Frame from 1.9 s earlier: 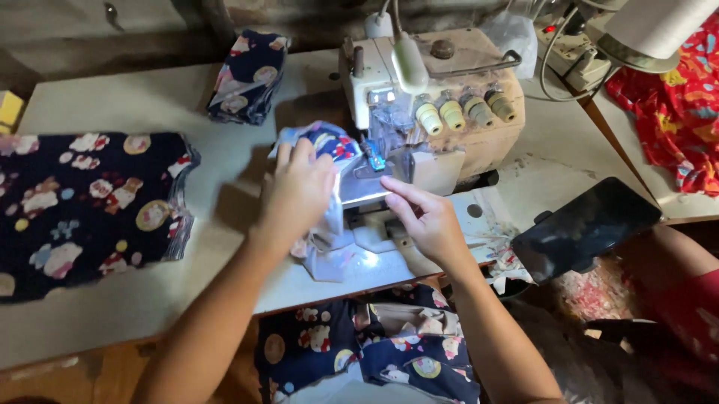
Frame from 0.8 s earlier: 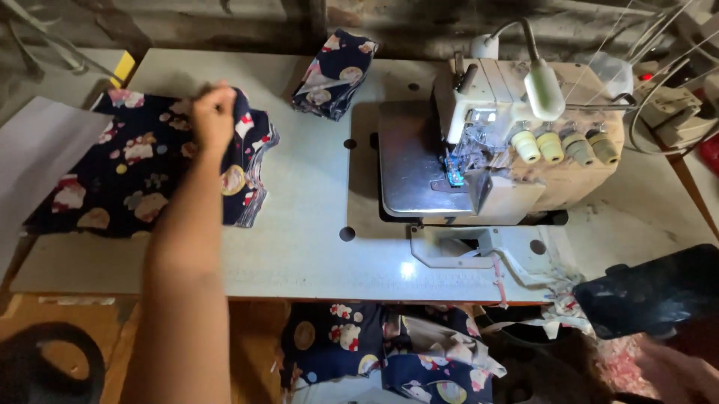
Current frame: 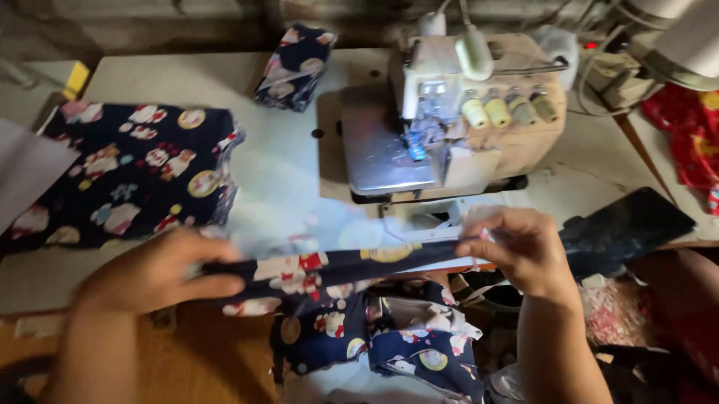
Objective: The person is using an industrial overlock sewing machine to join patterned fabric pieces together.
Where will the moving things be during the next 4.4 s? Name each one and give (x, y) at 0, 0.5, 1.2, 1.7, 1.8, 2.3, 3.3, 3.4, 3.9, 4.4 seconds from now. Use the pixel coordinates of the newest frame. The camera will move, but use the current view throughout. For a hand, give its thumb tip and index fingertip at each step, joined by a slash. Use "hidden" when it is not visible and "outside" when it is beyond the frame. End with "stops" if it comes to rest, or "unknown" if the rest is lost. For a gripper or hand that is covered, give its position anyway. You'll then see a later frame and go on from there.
navy cartoon-print shirt panel: (320, 267) (340, 235) (343, 222) (343, 222) (343, 222) (343, 222) (403, 226) (405, 224) (344, 234) (375, 173)
navy cartoon-print shirt panel: (320, 334) (320, 334) (337, 326) (328, 330) (330, 329) (333, 259) (348, 232) (347, 230) (336, 268) (350, 206)
left hand: (237, 289)/(241, 284) (321, 177)/(336, 168) (324, 363)/(321, 355) (311, 318)/(310, 320) (317, 313)/(317, 318) (276, 194)/(270, 198) (400, 177)/(405, 149) (395, 166)/(395, 140) (429, 220)/(432, 201) (387, 151)/(369, 125)
right hand: (458, 249)/(462, 243) (423, 161)/(429, 158) (387, 317)/(384, 317) (341, 337)/(338, 330) (342, 339)/(339, 328) (440, 206)/(438, 201) (430, 174)/(435, 189) (430, 171)/(437, 186) (436, 192)/(429, 191) (449, 188)/(459, 175)

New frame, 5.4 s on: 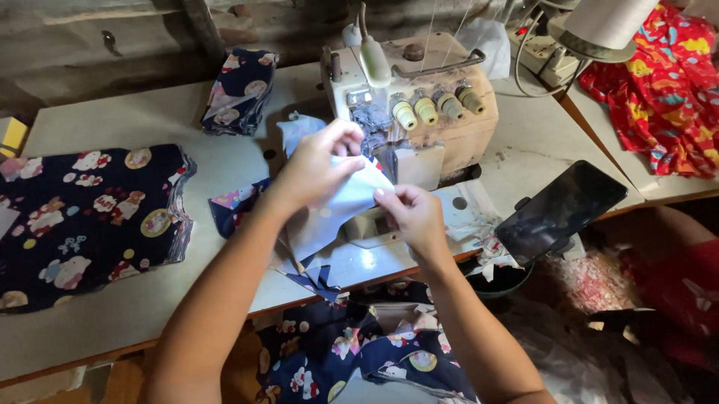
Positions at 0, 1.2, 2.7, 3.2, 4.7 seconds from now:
navy cartoon-print shirt panel: (249, 208) (300, 249) (250, 257) (339, 214) (306, 183)
navy cartoon-print shirt panel: (328, 204) (320, 209) (200, 256) hidden hidden
small navy printed sleeve piece: hidden hidden hidden (405, 311) (326, 317)
left hand: (364, 166)/(362, 144) (312, 215)/(281, 203) (115, 278)/(112, 254) (341, 150)/(342, 141) (324, 247)/(323, 191)
right hand: (376, 191)/(379, 196) (371, 187)/(362, 208) (414, 318)/(404, 309) (431, 296)/(422, 296) (354, 278)/(340, 256)

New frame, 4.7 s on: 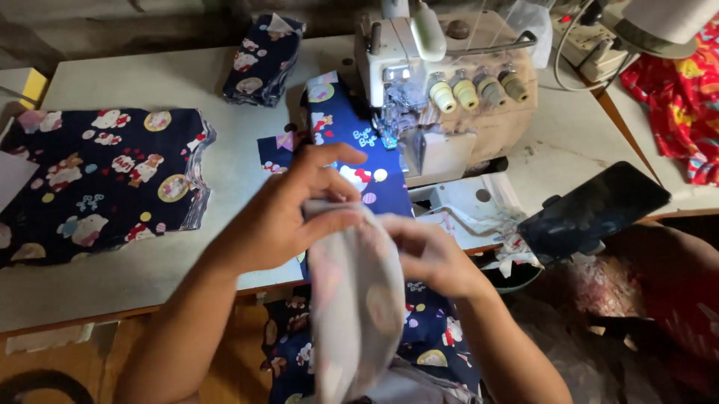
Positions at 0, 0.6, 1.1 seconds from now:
navy cartoon-print shirt panel: (348, 157) (348, 157) (328, 196)
small navy printed sleeve piece: (354, 297) (386, 262) (392, 226)
left hand: (360, 226)/(365, 168) (373, 168)/(380, 155) (381, 151)/(369, 125)
right hand: (382, 261)/(366, 237) (397, 233)/(412, 236) (404, 232)/(418, 232)

